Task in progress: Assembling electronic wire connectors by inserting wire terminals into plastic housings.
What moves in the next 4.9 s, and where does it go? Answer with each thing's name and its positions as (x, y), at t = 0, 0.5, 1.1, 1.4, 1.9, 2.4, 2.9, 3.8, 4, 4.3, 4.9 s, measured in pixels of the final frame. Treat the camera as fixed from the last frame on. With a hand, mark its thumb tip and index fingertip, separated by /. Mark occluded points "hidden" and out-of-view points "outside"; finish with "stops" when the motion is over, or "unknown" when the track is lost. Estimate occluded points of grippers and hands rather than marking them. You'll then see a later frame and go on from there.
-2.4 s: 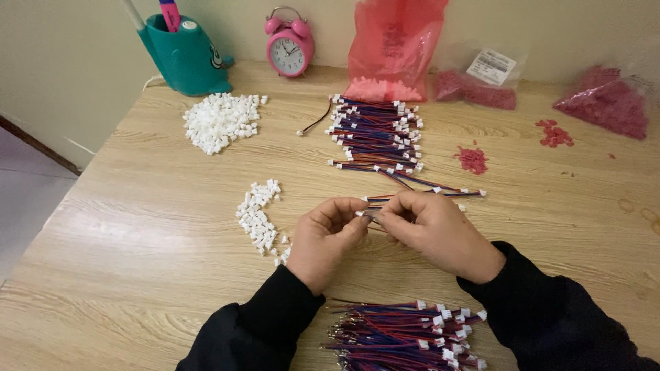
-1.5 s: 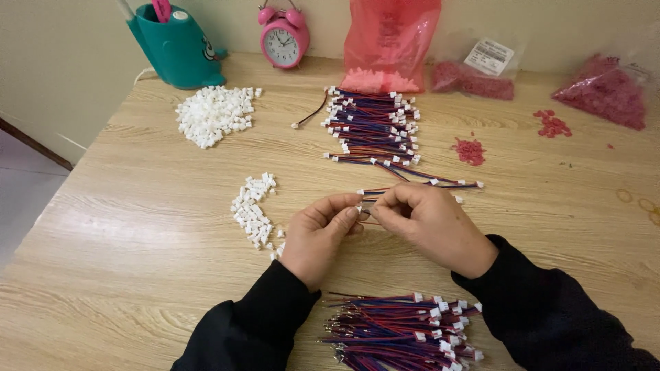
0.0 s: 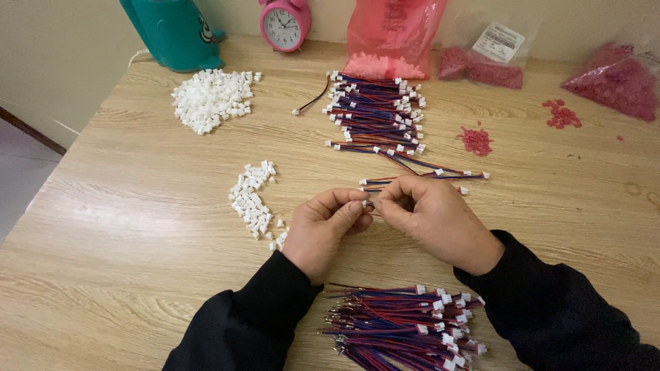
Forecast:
red, blue and black wire harness: (378, 208) (378, 209) (379, 212) (380, 212) (379, 212) (380, 213) (379, 213) (381, 214) (378, 209) (375, 197) (374, 195)
small white connector housing: (365, 204) (364, 205) (366, 209) (365, 208) (363, 206) (365, 208) (368, 211) (370, 211) (367, 206) (355, 194) (357, 192)
left hand: (358, 203)/(366, 197) (360, 205)/(367, 197) (360, 206)/(368, 200) (361, 207)/(368, 199) (359, 205)/(365, 198) (361, 207)/(368, 198) (364, 210)/(369, 202) (365, 210)/(370, 202) (359, 207)/(365, 198) (349, 194)/(356, 188) (350, 194)/(356, 188)
right hand: (379, 207)/(378, 208) (377, 207)/(376, 209) (375, 213)/(377, 211) (376, 214)/(376, 213) (382, 214)/(383, 212) (382, 213)/(386, 212) (376, 215)/(380, 215) (378, 220)/(383, 221) (377, 214)/(376, 212) (371, 215)/(366, 204) (371, 203)/(371, 202)

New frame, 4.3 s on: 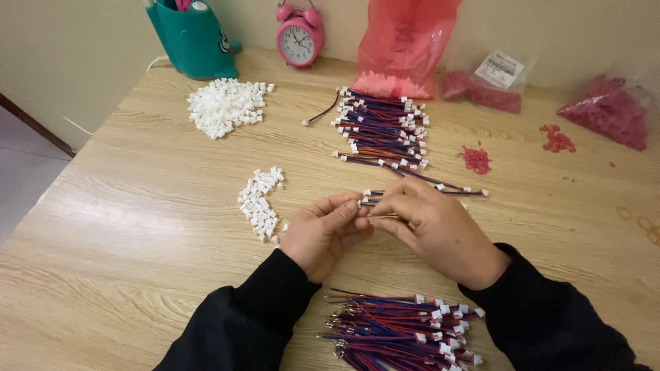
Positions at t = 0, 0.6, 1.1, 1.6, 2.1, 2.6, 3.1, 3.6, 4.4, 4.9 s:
red, blue and black wire harness: (379, 208) (377, 205) (379, 205) (380, 205) (383, 206) (389, 224) stops
red, blue and black wire harness: hidden hidden hidden hidden hidden (397, 298) (388, 299) (400, 272) (394, 259) (372, 248)
left hand: (355, 204)/(361, 199) (356, 204)/(361, 198) (358, 208)/(364, 200) (360, 209)/(368, 202) (366, 210)/(366, 203) (399, 274)/(403, 257) (400, 329)/(392, 320) (419, 287)/(405, 257) (357, 261)/(359, 269) (348, 252)/(352, 241)
right hand: (376, 224)/(371, 214) (377, 212)/(378, 212) (378, 210)/(383, 212) (384, 207)/(386, 214) (381, 214)/(383, 205) (460, 312)/(448, 300) (410, 298)/(413, 294) (428, 279)/(435, 283) (430, 253)/(430, 229) (380, 244)/(379, 253)

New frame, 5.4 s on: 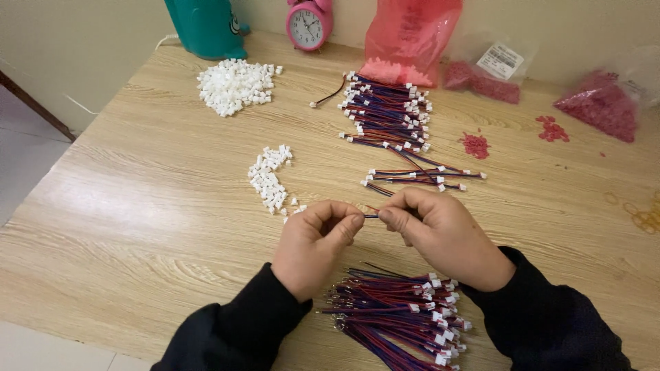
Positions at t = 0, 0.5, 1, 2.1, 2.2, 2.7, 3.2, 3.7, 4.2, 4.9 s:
red, blue and black wire harness: (375, 214) (344, 260) (368, 234) (398, 218) (396, 220) (393, 222) stops
small white connector housing: hidden hidden hidden (368, 204) (369, 207) (372, 215) (374, 218) stops
left hand: (361, 218)/(361, 219) (337, 265)/(336, 271) (307, 229)/(308, 218) (362, 208)/(364, 199) (363, 211)/(366, 203) (366, 217)/(370, 209) (367, 220)/(371, 212) (369, 219)/(370, 208) (373, 225)/(372, 211) (373, 226)/(371, 208)
right hand: (384, 212)/(380, 219) (347, 263)/(353, 266) (367, 230)/(372, 241) (397, 214)/(400, 226) (394, 217)/(402, 229) (394, 221)/(398, 230) (397, 223)/(400, 233) (390, 226)/(398, 231) (393, 229)/(402, 233) (393, 219)/(392, 227)

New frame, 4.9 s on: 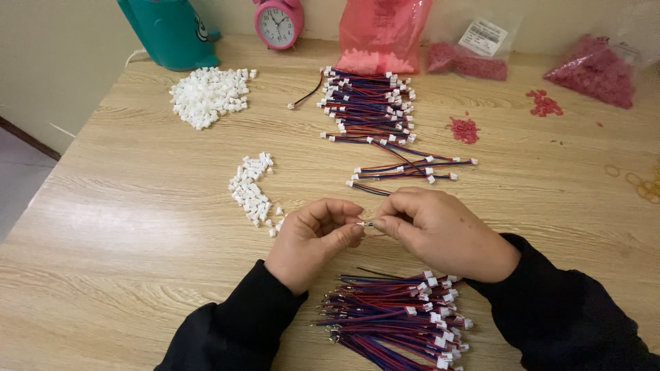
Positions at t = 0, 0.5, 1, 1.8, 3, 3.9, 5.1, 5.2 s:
small white connector housing: (362, 224) (361, 220) (359, 221) (357, 214) (352, 221) (349, 213) (358, 215) (359, 216)
left hand: (362, 230)/(359, 211) (360, 225)/(356, 208) (358, 229)/(354, 214) (355, 222)/(352, 204) (356, 227)/(363, 221) (354, 217)/(355, 205) stops
right hand: (380, 222)/(380, 230) (377, 223)/(377, 227) (367, 221)/(377, 231) (367, 215)/(378, 226) (371, 220)/(376, 225) (367, 215)/(375, 215) (373, 219)/(375, 220) (370, 219)/(375, 221)

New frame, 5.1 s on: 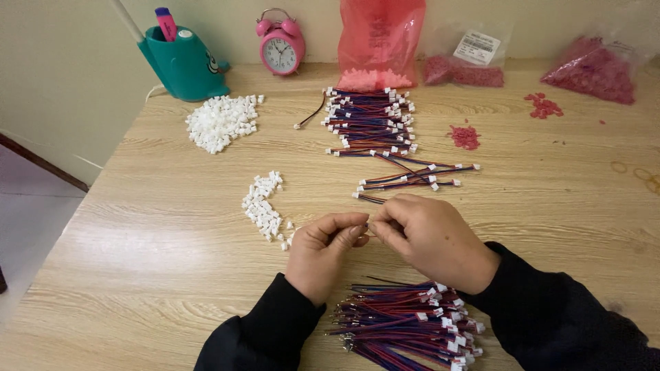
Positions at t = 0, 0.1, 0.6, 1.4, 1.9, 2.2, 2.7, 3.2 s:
red, blue and black wire harness: (372, 230) (374, 231) (374, 230) (367, 219) (368, 219) (369, 219) (368, 222) (389, 184)
small white connector housing: (364, 226) (365, 227) (365, 225) (355, 217) (353, 219) (355, 220) (360, 222) (362, 184)
left hand: (360, 227)/(363, 217) (361, 228)/(365, 217) (361, 229)/(363, 217) (350, 220)/(356, 213) (349, 220)/(354, 213) (350, 222)/(356, 213) (356, 224)/(360, 216) (358, 192)/(361, 183)
right hand: (378, 229)/(380, 229) (375, 229)/(380, 230) (374, 227)/(377, 230) (370, 225)/(371, 224) (371, 225)/(376, 225) (373, 219)/(378, 224) (369, 222)/(376, 224) (410, 217)/(413, 208)

